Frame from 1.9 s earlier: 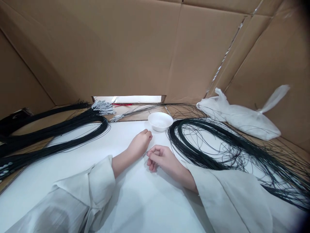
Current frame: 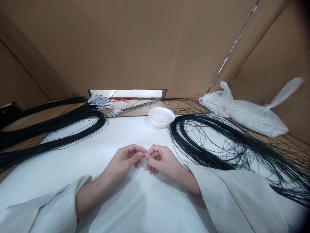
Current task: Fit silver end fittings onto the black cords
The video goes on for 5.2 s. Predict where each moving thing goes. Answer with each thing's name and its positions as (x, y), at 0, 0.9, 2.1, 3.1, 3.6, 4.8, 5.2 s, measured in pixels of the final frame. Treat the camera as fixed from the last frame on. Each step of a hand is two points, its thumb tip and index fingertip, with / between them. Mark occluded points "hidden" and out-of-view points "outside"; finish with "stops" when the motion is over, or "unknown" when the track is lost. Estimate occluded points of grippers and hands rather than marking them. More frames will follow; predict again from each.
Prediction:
black cord with white beads: (146, 155) (146, 157) (146, 156) (143, 157) (152, 157) (149, 156) (150, 156)
left hand: (145, 153)/(147, 154) (146, 152)/(147, 155) (146, 154)/(147, 155) (141, 156)/(144, 150) (137, 151)/(140, 146) (136, 156)/(139, 157) (137, 157)/(139, 160)
right hand: (149, 162)/(148, 161) (149, 162)/(147, 161) (148, 161)/(148, 160) (146, 160)/(146, 158) (147, 147)/(144, 156) (160, 159)/(160, 163) (160, 159)/(161, 165)

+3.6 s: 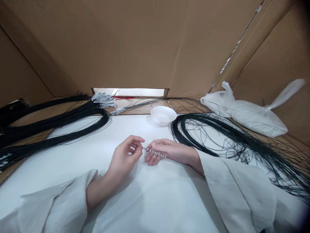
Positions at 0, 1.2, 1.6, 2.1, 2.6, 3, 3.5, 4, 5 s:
left hand: (140, 148)/(143, 143) (139, 152)/(142, 153) (140, 153)/(142, 156) (141, 154)/(142, 157) (141, 156)/(142, 158) (143, 155)/(143, 155) (151, 164)/(153, 161) (151, 161)/(154, 160) (148, 154)/(149, 150)
right hand: (150, 144)/(147, 152) (162, 155)/(162, 159) (162, 155)/(163, 161) (162, 155)/(161, 161) (162, 156)/(164, 163) (162, 156)/(164, 162) (163, 155)/(164, 160) (163, 155)/(164, 160) (163, 156)/(164, 162)

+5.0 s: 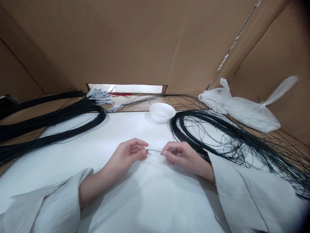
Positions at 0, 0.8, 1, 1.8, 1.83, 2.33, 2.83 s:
left hand: (148, 152)/(148, 148) (142, 157)/(150, 149) (142, 154)/(147, 149) (139, 154)/(147, 152) (140, 154)/(147, 152) (142, 150)/(146, 148) (152, 155)/(151, 142)

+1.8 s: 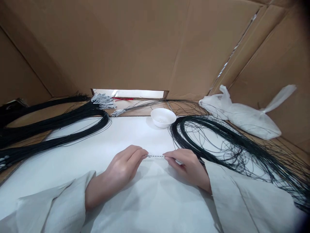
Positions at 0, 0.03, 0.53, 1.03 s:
left hand: (140, 159)/(148, 157) (141, 158)/(148, 156) (143, 155)/(147, 153) (152, 160)/(152, 147)

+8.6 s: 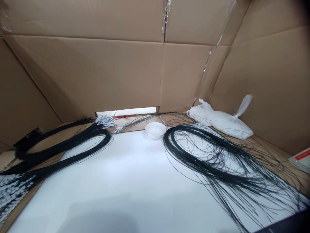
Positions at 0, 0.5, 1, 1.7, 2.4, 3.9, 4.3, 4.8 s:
black cord with white beads: hidden hidden hidden (179, 151) (178, 150) (178, 149) (173, 145) (176, 146)

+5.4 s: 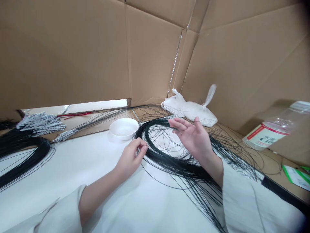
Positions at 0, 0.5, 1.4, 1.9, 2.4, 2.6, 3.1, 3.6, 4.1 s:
black cord with white beads: (147, 146) (144, 145) (142, 144) (142, 142) (140, 142) (141, 142) (142, 142) (139, 141) (136, 141)
left hand: (146, 146)/(146, 151) (143, 143)/(144, 147) (141, 142)/(143, 145) (141, 141)/(142, 145) (140, 141)/(140, 144) (140, 142)/(141, 145) (141, 142)/(141, 144) (138, 141)/(139, 144) (136, 141)/(137, 142)
right hand: (195, 116)/(175, 120) (240, 106)/(211, 101) (148, 166)/(145, 156) (190, 119)/(187, 122) (227, 114)/(230, 108) (188, 126)/(188, 115) (159, 144)/(161, 147) (165, 140)/(167, 144) (163, 144)/(162, 146)

